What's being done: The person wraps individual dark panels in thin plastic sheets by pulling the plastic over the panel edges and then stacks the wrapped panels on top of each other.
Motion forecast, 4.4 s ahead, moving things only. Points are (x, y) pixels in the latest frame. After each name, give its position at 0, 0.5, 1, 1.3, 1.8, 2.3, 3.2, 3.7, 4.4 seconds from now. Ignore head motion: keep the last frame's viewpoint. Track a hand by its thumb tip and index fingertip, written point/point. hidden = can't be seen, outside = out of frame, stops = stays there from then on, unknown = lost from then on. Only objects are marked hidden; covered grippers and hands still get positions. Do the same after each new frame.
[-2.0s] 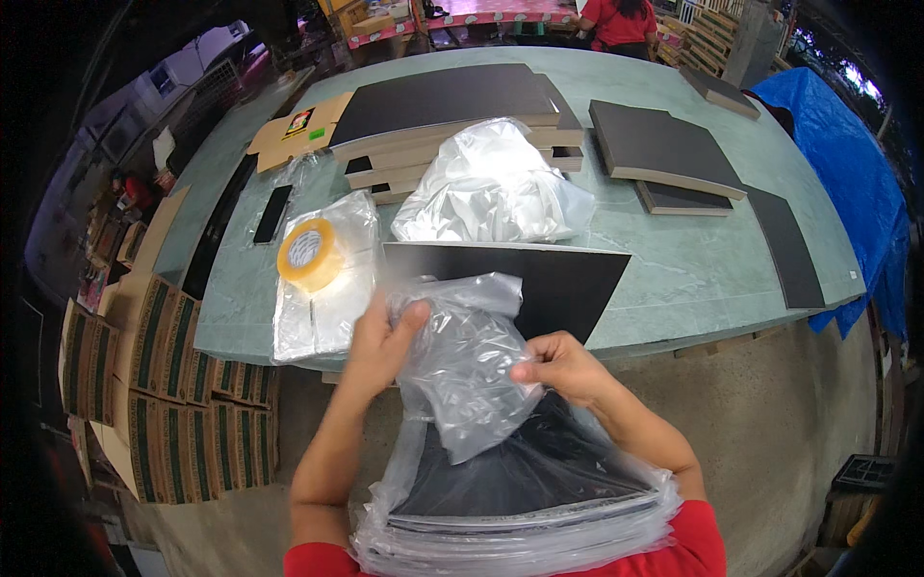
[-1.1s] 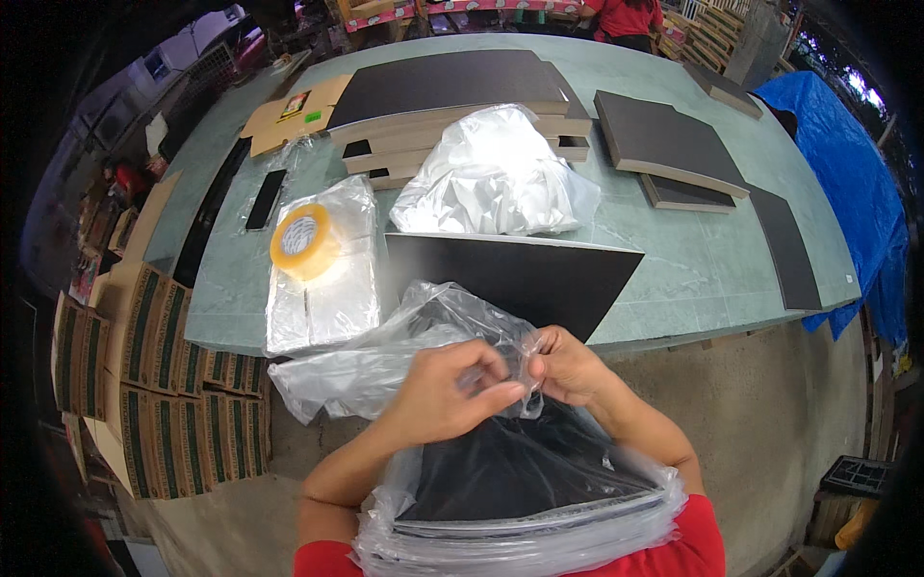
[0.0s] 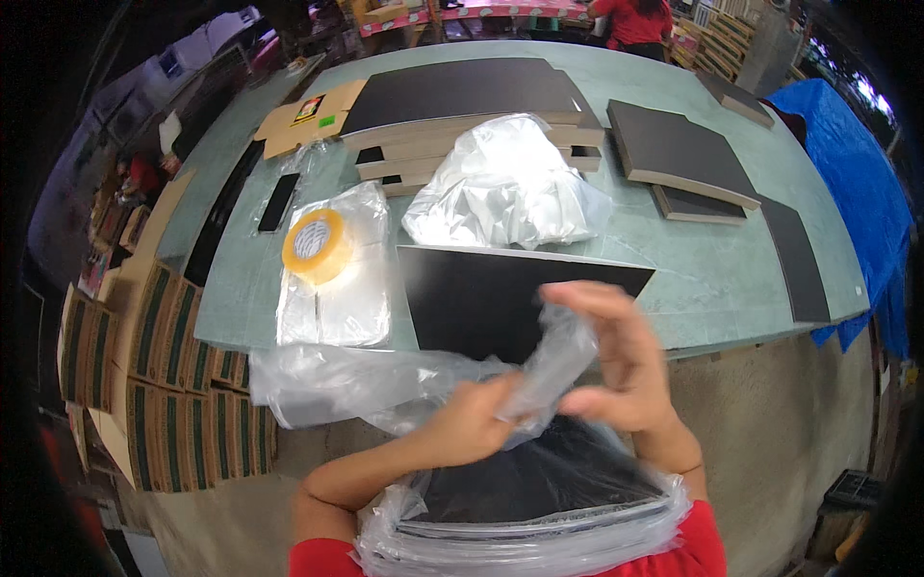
clear plastic bag: (448, 382) (560, 425) (577, 402) (506, 390) (530, 334) (528, 358) (515, 412) (507, 434) hidden
dark panel with white back: (505, 296) (505, 296) (505, 296) (505, 296) (532, 292) (526, 325) (522, 405) (515, 453) hidden
clear plastic bag: hidden hidden hidden hidden hidden hidden hidden (377, 417) (483, 395)
left hand: (527, 420)/(529, 397) (453, 405)/(460, 412) (482, 508)/(484, 500) (426, 435)/(412, 431) (377, 313)/(418, 260) (366, 357)/(392, 311) (426, 397)/(428, 394) (490, 484)/(512, 469) (481, 361)/(471, 324)
right hand: (564, 375)/(560, 353) (640, 394)/(613, 462) (643, 356)/(634, 318) (636, 366)/(615, 356) (670, 350)/(663, 290) (675, 351)/(668, 320) (568, 385)/(571, 384) (564, 479)/(523, 458) (517, 436)/(516, 426)

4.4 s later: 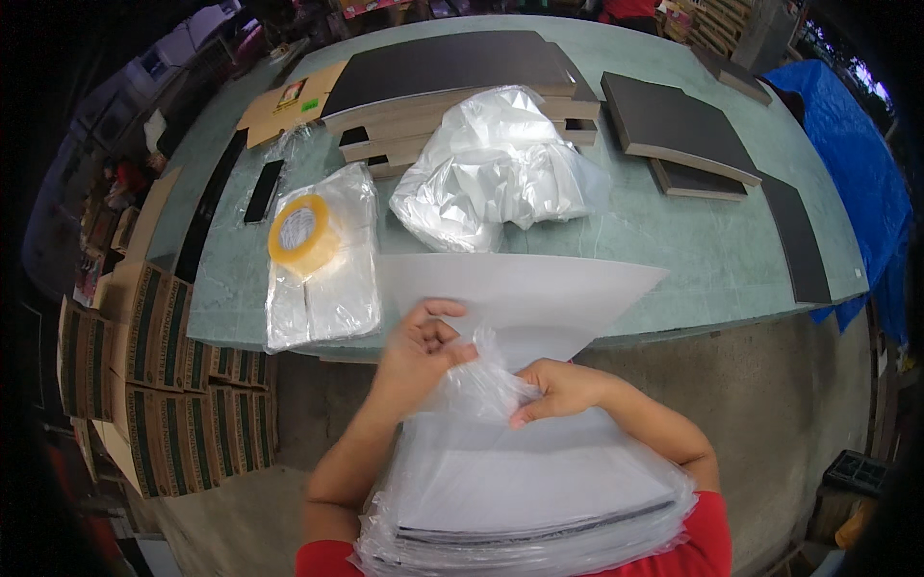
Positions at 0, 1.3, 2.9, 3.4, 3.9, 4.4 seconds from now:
clear plastic bag: (476, 387) (517, 388) (527, 347) (507, 315) (521, 413) (520, 451)
dark panel with white back: (527, 300) (527, 300) (526, 293) (503, 307) (521, 408) (522, 456)
left hand: (472, 352)/(460, 313) (497, 386)/(490, 389) (411, 379)/(408, 365) (321, 284)/(327, 240) (396, 389)/(409, 387) (434, 399)/(430, 397)
right hand: (514, 428)/(512, 416) (534, 365)/(523, 376) (638, 378)/(628, 349) (676, 324)/(661, 284) (620, 382)/(609, 373) (584, 399)/(583, 396)

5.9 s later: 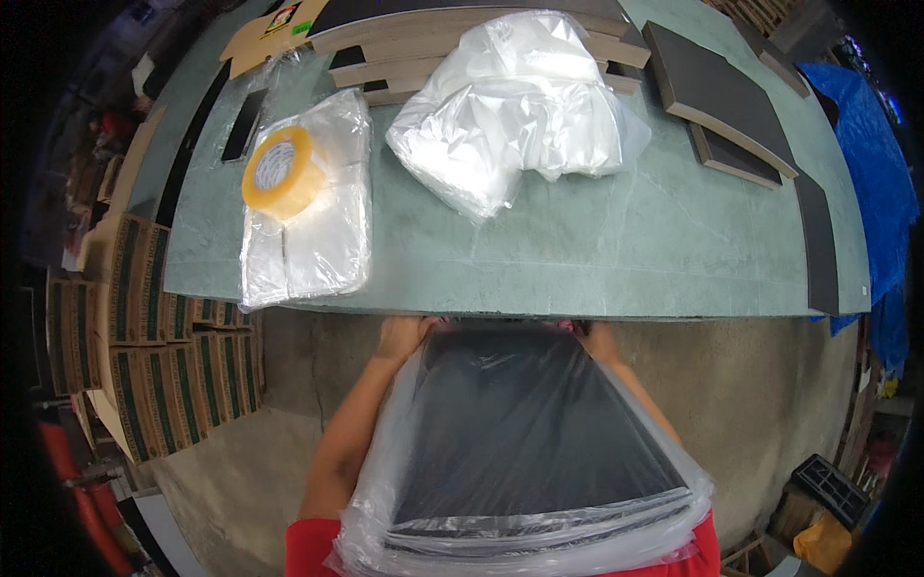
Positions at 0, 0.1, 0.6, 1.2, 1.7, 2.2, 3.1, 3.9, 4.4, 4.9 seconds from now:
stack of plastic-wrapped panels: (523, 483) (525, 456) (656, 573) (877, 176) hidden hidden (698, 51) (839, 293) (843, 253) (834, 227)
left hand: (428, 325)/(425, 308) (405, 347)/(402, 323) (443, 351)/(400, 285) outside unknown
right hand: (577, 331)/(582, 321) (605, 365)/(611, 345) (645, 369)/(684, 296) unknown

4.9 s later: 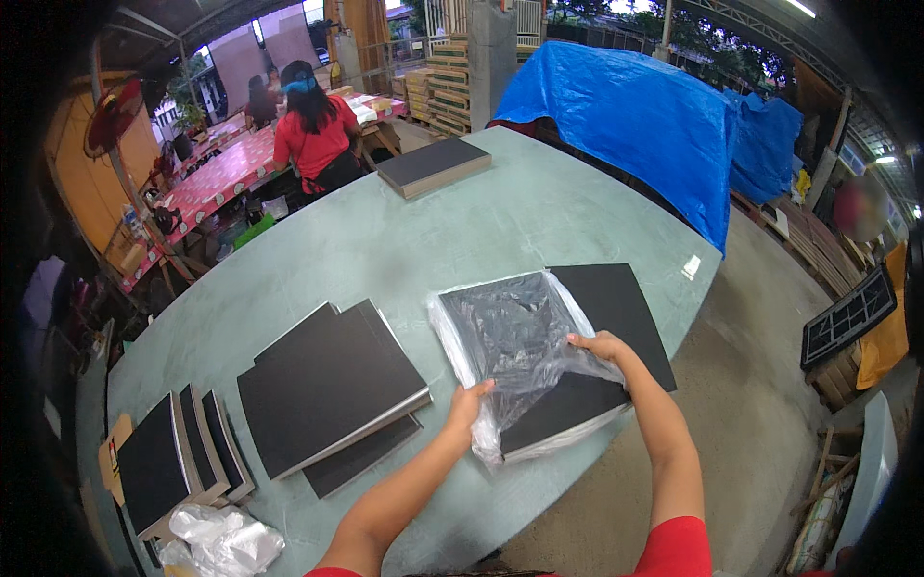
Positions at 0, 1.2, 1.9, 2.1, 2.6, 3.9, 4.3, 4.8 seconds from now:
stack of plastic-wrapped panels: (523, 361) (481, 285) (474, 272) stops
single dark panel: (618, 310) (653, 283) stops
stack of dark panels: (154, 462) (154, 462) (154, 462) (154, 462) (175, 450) (194, 512) (227, 546) (231, 550)
left hand: (488, 384)/(486, 384) (456, 307)/(453, 309) (321, 433)/(313, 409) (179, 472)/(171, 464) (131, 498)/(142, 503) (175, 529)/(184, 533) (151, 504)/(157, 512) (177, 557)/(194, 550)
right hand: (567, 339)/(589, 347) (636, 334)/(641, 312) outside outside unknown

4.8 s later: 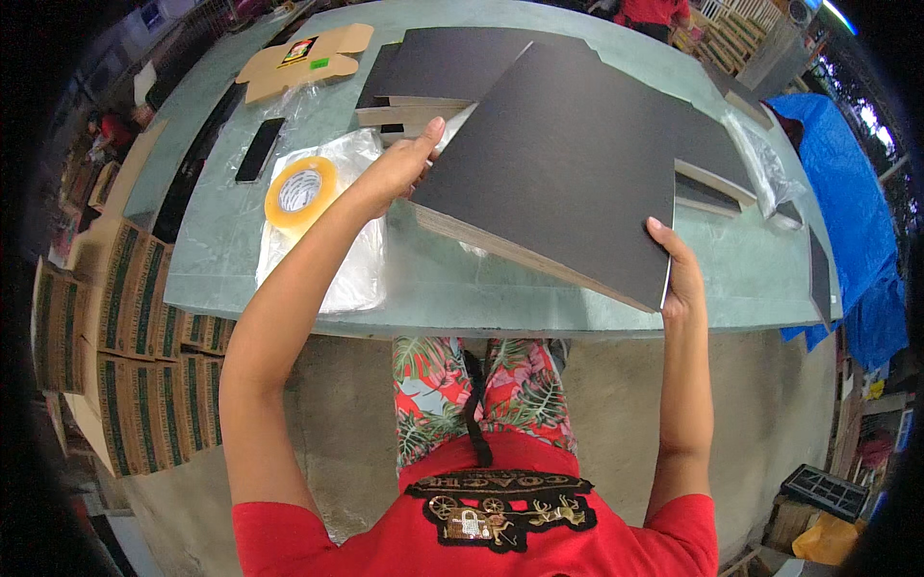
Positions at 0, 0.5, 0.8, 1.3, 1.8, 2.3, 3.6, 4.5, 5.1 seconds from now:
stack of dark panels: (556, 170) (555, 159) (562, 171) (553, 181) (510, 306) (528, 315) (503, 290) (539, 285) (539, 285)
clear plastic bag: hidden hidden hidden hidden hidden hidden (508, 74) (480, 367) (495, 392)
left hand: (442, 126)/(427, 155) (459, 128)/(437, 137) (490, 157)/(472, 173) (475, 200)/(441, 203) (440, 379)/(412, 341) (496, 106)/(493, 92) (467, 25)/(477, 24) (443, 294)/(459, 305) (446, 343)/(453, 320)
right hand: (651, 221)/(631, 224) (641, 215)/(612, 218) (632, 205)/(607, 216) (602, 252)/(604, 234) (598, 320)/(593, 279) (608, 324)/(625, 284) (572, 267)/(586, 252) (529, 413)/(517, 358) (543, 359)/(540, 364)

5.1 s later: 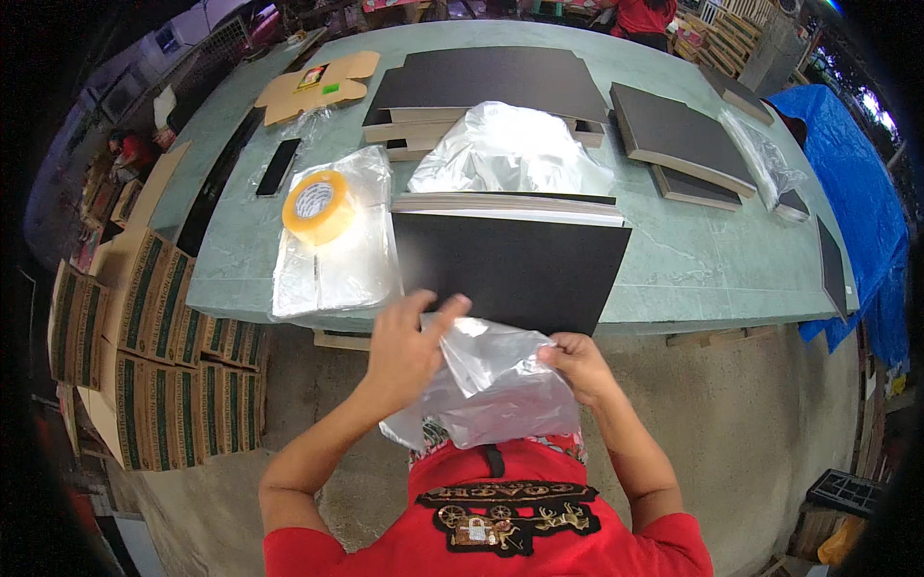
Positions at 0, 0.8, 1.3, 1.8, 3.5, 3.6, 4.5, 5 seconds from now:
clear plastic bag: (488, 382) (473, 354) (434, 361) (461, 345) (467, 316) (441, 314) (510, 491) (511, 444)
dark panel with white back: hidden hidden hidden hidden (510, 283) (510, 283) (512, 478) (522, 449)
left hand: (440, 334)/(446, 312) (503, 372)/(507, 352) (276, 316)/(270, 295) (376, 308)/(372, 315) (375, 331)/(373, 325) (350, 291)/(345, 281) (389, 473)/(408, 470) (447, 405)/(429, 404)
right hand: (536, 352)/(534, 358) (539, 339)/(532, 350) (564, 338)/(559, 348) (587, 322)/(575, 341) (625, 321)/(606, 294) (614, 327)/(593, 301) (609, 452)/(591, 444) (569, 393)/(571, 387)

